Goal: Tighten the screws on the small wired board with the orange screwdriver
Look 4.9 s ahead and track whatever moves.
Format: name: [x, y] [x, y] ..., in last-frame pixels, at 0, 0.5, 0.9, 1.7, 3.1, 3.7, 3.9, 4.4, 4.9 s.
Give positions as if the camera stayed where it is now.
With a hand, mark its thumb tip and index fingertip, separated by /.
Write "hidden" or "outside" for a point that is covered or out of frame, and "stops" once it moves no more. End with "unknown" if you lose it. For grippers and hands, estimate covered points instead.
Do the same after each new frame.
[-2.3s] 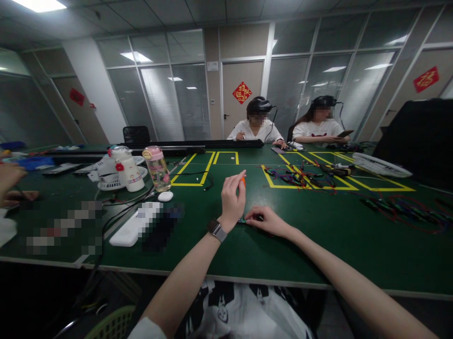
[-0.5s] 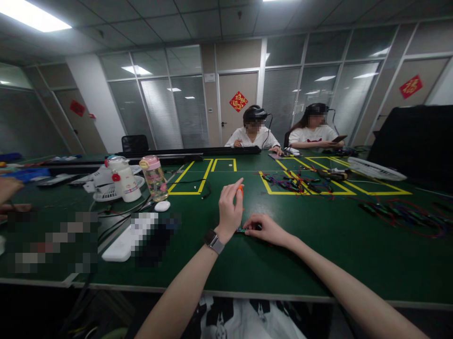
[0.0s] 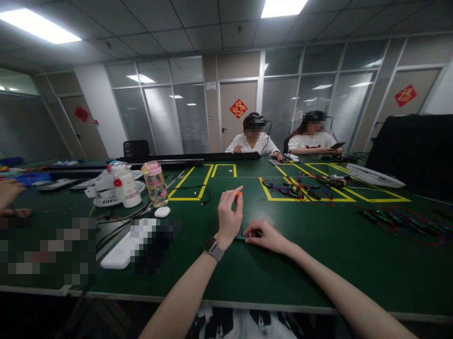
left hand: [240, 197]/[245, 189] [242, 197]/[244, 191] [244, 198]/[244, 191] [243, 197]/[244, 188] [247, 198]/[248, 191] stops

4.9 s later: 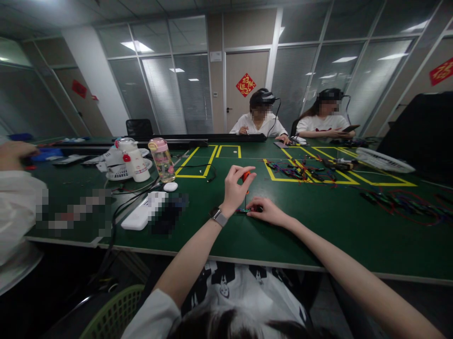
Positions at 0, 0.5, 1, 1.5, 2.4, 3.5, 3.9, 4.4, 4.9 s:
right hand: [248, 214]/[246, 211] [247, 214]/[246, 211] [247, 214]/[246, 212] [247, 213]/[246, 212] [247, 211]/[246, 212] [247, 212]/[247, 212] [248, 209]/[246, 207] [248, 199]/[248, 184] [251, 178]/[250, 161]

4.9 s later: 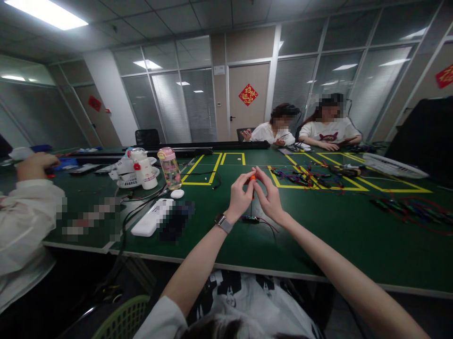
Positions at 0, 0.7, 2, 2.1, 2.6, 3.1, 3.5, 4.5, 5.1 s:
left hand: [254, 181]/[257, 172] [258, 190]/[261, 176] [251, 177]/[257, 176] [251, 177]/[257, 176] [256, 180]/[258, 178] [228, 200]/[224, 186] [216, 216]/[203, 204] [213, 213]/[201, 200] [254, 185]/[255, 171]
right hand: [255, 185]/[254, 168] [252, 182]/[250, 177] [248, 197]/[253, 189] [248, 197]/[253, 191] [247, 197]/[251, 192] [247, 199]/[254, 195] [247, 198]/[254, 195] [247, 198]/[253, 195] [249, 196]/[247, 195]

